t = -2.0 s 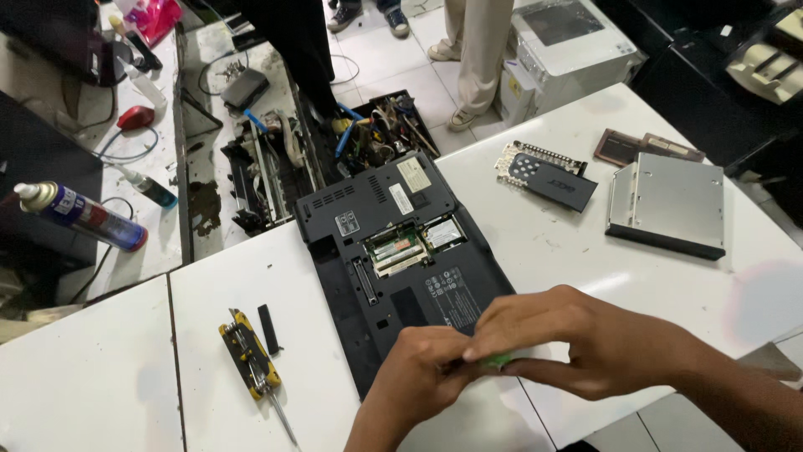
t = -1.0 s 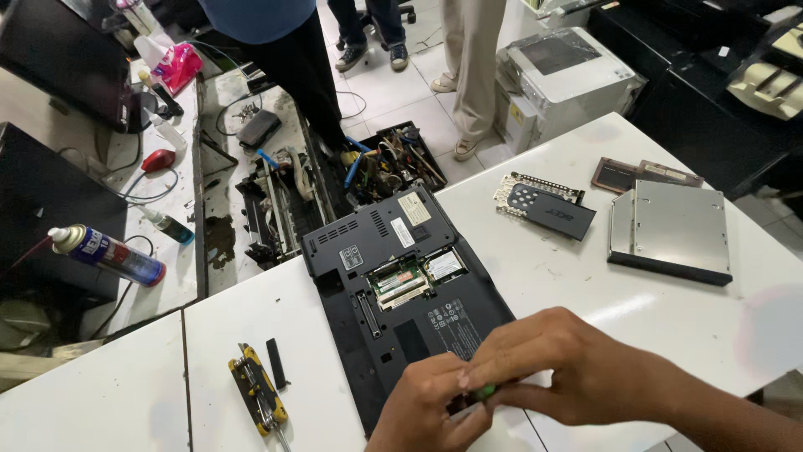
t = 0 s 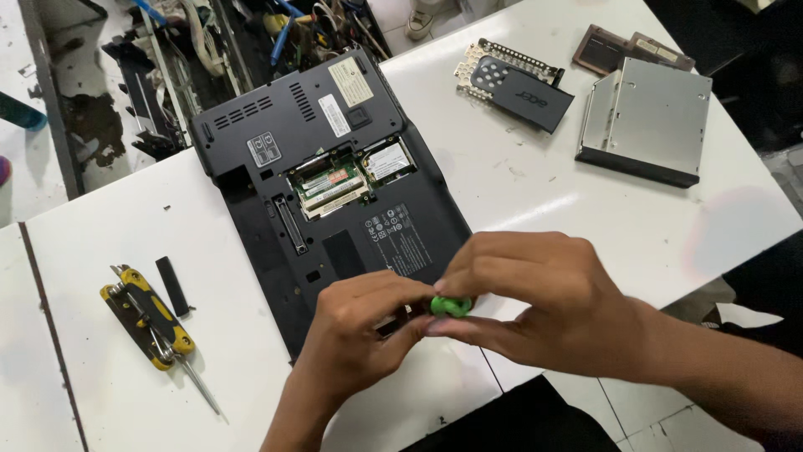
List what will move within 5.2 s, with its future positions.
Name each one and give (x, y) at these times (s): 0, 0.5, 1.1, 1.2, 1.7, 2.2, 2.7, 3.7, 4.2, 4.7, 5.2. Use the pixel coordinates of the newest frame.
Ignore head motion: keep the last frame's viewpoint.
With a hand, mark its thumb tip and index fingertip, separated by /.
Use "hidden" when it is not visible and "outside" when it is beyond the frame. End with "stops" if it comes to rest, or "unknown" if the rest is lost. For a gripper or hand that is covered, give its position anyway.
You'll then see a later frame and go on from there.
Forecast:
green screwdriver handle: (450, 306) (445, 317) (482, 301) (487, 299) (500, 304) (513, 309) (512, 313) (473, 297) (474, 301) (475, 305) (477, 309)
double-ended metal screwdriver shaft: hidden hidden (436, 307) (437, 309) (457, 310) (468, 300) (454, 302) (440, 303) (440, 306) (440, 310) (439, 314)
left hand: (441, 312)/(440, 300) (438, 316)/(451, 305) (398, 268)/(396, 266) (401, 267)/(401, 270) (388, 263)/(388, 263) (398, 285)/(395, 260) (372, 267)/(382, 241) (373, 270)/(383, 245) (382, 276)/(386, 248) (404, 308)/(395, 320) (405, 305)/(415, 304)
right hand: (430, 333)/(445, 298) (417, 332)/(464, 316) (462, 334)/(456, 312) (505, 318)/(462, 308) (491, 325)/(468, 298) (491, 318)/(479, 292) (486, 318)/(465, 292) (515, 316)/(488, 315) (497, 313)/(489, 332) (452, 310)/(446, 314) (456, 325)/(454, 310)

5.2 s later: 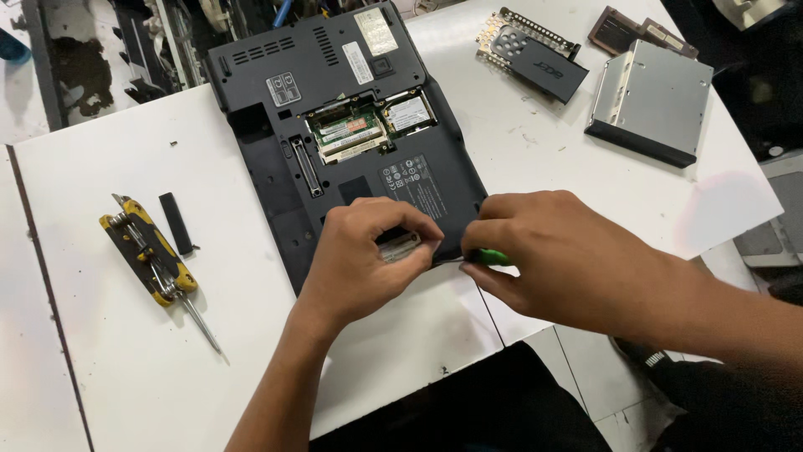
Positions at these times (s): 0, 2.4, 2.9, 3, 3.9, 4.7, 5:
left hand: (427, 245)/(437, 242) (489, 425)/(507, 414) (433, 193)/(437, 182) (428, 193)/(432, 180) stops
right hand: (472, 270)/(470, 258) (481, 261)/(486, 261) (486, 259)/(474, 249) (487, 259)/(474, 250) (486, 255)/(472, 251) (486, 258)/(469, 252) (488, 255)/(478, 256)

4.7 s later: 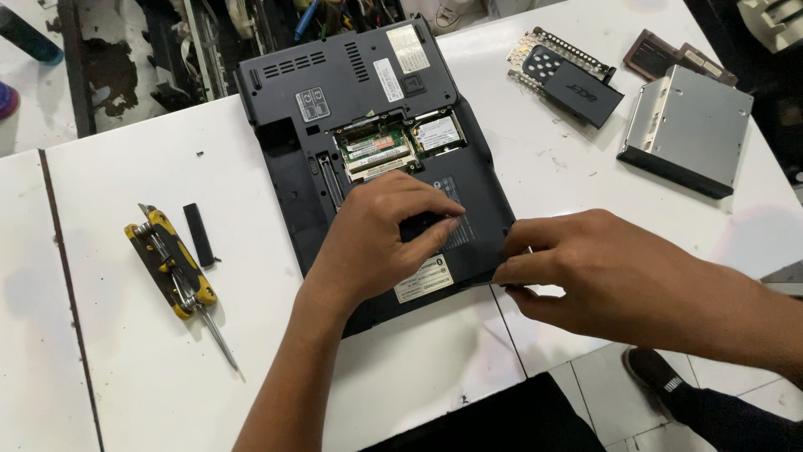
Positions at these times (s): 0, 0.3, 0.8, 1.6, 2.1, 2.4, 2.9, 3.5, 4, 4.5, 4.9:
green screwdriver handle: hidden hidden hidden (486, 275) (469, 279) (521, 282) (536, 237) (483, 206) (459, 211) (474, 189) (468, 195)
double-ended metal screwdriver shaft: (487, 282) (485, 283) hidden hidden hidden (474, 278) (482, 237) (439, 209) (276, 146) (384, 204) (398, 205)
left hand: (454, 221)/(462, 214) (454, 221)/(462, 214) (443, 246)/(471, 235) (452, 280)/(438, 288) (497, 303)/(477, 281) (360, 175)/(365, 169) (440, 256)/(435, 225) (437, 219)/(430, 213) (244, 144)/(270, 137) (407, 217)/(389, 192) (415, 219)/(396, 200)
right hand: (515, 291)/(497, 284) (517, 287)/(506, 288) (533, 282)/(524, 299) (464, 263)/(461, 248) (469, 305)/(456, 265) (489, 303)/(503, 279) (517, 254)/(496, 219) (471, 225)/(459, 198) (447, 219)/(437, 212) (458, 197)/(443, 166) (455, 203)/(437, 172)

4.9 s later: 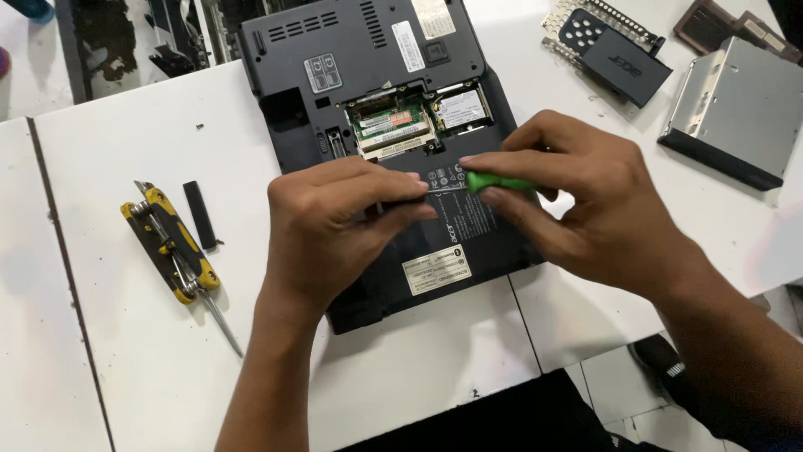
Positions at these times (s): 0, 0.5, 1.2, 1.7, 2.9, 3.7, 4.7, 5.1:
black Acer laptop: (403, 158) (403, 158) (403, 158) (409, 157) (419, 141) (416, 149) stops
green screwdriver handle: (501, 183) (460, 201) (593, 274) (546, 349) hidden (538, 323) (601, 327) (612, 334)
double-ended metal screwdriver shaft: (422, 192) (385, 218) (542, 252) (470, 304) (492, 285) (481, 284) (545, 259) (551, 263)
left hand: (439, 209)/(420, 187) (453, 207)/(402, 204) (430, 311)/(479, 191) (438, 321)/(480, 182) (458, 306)/(492, 163) (471, 272)/(482, 183) (481, 263)/(490, 175) (490, 220)/(522, 193)
right hand: (485, 191)/(466, 156) (439, 221)/(431, 175) (562, 275)/(549, 262) (513, 336)/(488, 302) (540, 330)/(510, 289) (507, 320)/(496, 287) (570, 295)/(560, 263) (579, 300)/(568, 270)

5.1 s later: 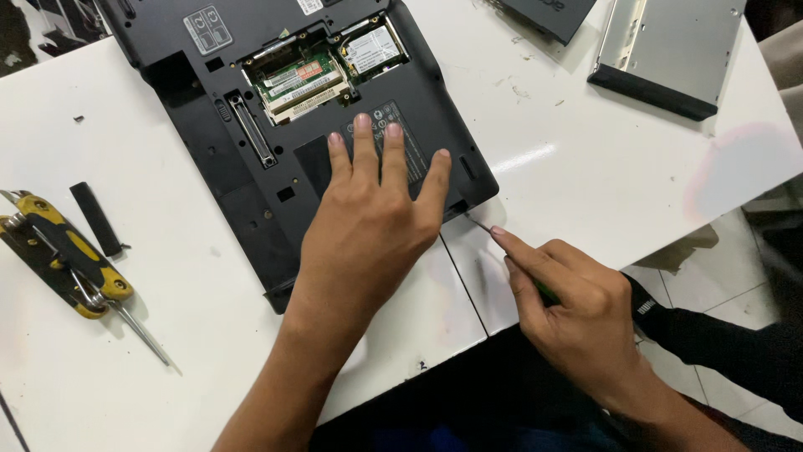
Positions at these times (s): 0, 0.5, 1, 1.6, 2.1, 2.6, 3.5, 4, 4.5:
black Acer laptop: (320, 118) (320, 118) (320, 118) (320, 118) (320, 118) (315, 120) (318, 138) (308, 121) (308, 121)
green screwdriver handle: (546, 290) (559, 283) (533, 264) (531, 251) (556, 277) (474, 333) (481, 324) (502, 288) (408, 191)
double-ended metal screwdriver shaft: (482, 225) (497, 218) (484, 211) (491, 210) (493, 233) (406, 299) (409, 289) (457, 266) (368, 166)
left hand: (412, 186)/(442, 153) (414, 194)/(447, 154) (412, 195)/(442, 164) (433, 228)/(433, 161) (385, 264)/(382, 147) (418, 235)/(368, 107) (399, 182)/(355, 100) (384, 170)/(350, 107) (329, 144)/(347, 136)
right hand: (514, 259)/(498, 230) (527, 251)/(513, 221) (503, 238)/(490, 210) (508, 239)/(494, 217) (521, 264)/(501, 235) (434, 319)/(412, 289) (440, 307)/(418, 281) (463, 284)/(464, 263) (379, 189)/(404, 163)

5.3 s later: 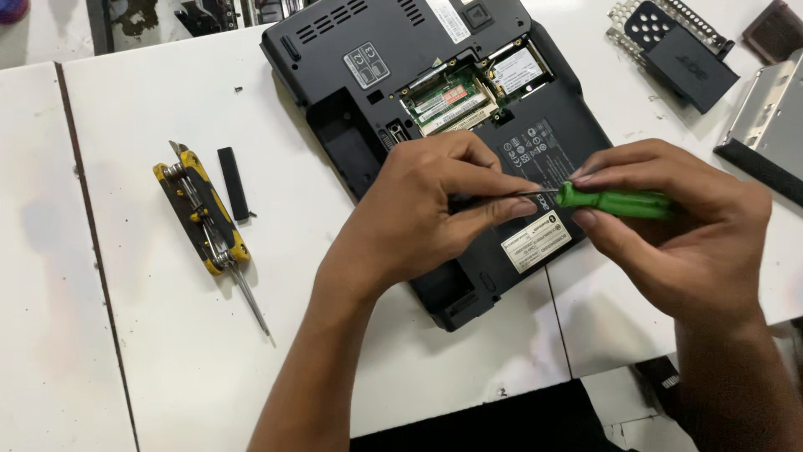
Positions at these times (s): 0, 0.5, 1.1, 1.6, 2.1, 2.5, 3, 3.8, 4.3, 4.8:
black Acer laptop: (462, 136) (462, 136) (462, 136) (462, 136) (462, 136) (462, 137) (462, 139) (495, 160) (485, 159) (485, 159)
green screwdriver handle: (615, 202) (623, 204) (592, 219) (603, 219) (610, 228) (627, 210) (650, 128) (609, 75) (621, 208) (612, 318)
double-ended metal screwdriver shaft: (531, 192) (544, 203) (494, 121) (548, 182) (559, 206) (591, 174) (603, 89) (549, 88) (567, 208) (533, 284)
left hand: (528, 209)/(542, 187) (497, 209)/(552, 190) (498, 137)/(495, 102) (556, 200)/(543, 172) (571, 227)/(560, 191) (404, 108)/(359, 34) (385, 89)/(290, 37) (385, 205)/(303, 253) (486, 189)/(453, 88) (455, 157)/(447, 62)
right hand: (570, 208)/(586, 188) (581, 212)/(595, 189) (577, 216)/(579, 188) (574, 211)/(580, 191) (574, 225)/(563, 190) (600, 189)/(600, 167) (617, 107)/(615, 84) (553, 104)/(561, 72) (563, 231)/(571, 198) (567, 313)/(551, 283)

